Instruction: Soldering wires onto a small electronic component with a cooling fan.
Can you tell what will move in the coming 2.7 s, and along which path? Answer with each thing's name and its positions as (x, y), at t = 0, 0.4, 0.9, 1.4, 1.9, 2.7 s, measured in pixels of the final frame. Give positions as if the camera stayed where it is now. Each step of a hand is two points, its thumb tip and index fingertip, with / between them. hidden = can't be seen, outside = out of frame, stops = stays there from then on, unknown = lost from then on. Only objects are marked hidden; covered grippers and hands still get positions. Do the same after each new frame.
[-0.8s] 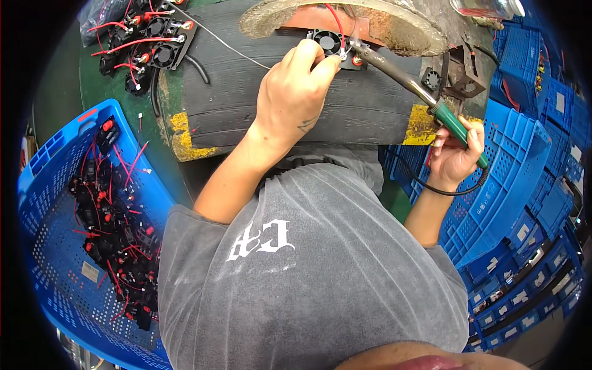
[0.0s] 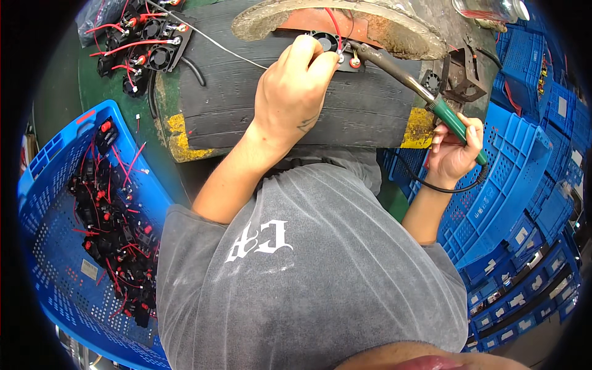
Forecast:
green-handled soldering iron: (432, 101) (433, 100) (435, 104) (434, 105) (433, 102) (435, 112)
silver solder wire: (231, 53) (232, 51) (232, 53) (230, 56) (230, 57) (244, 50)
left hand: (328, 66)/(331, 58) (333, 64)/(332, 58) (336, 67)/(333, 59) (336, 72)/(332, 64) (334, 73)/(332, 63) (330, 75)/(345, 62)
right hand: (473, 126)/(461, 118) (475, 126)/(462, 118) (477, 132)/(464, 121) (475, 130)/(461, 121) (475, 129)/(461, 120) (474, 139)/(462, 129)

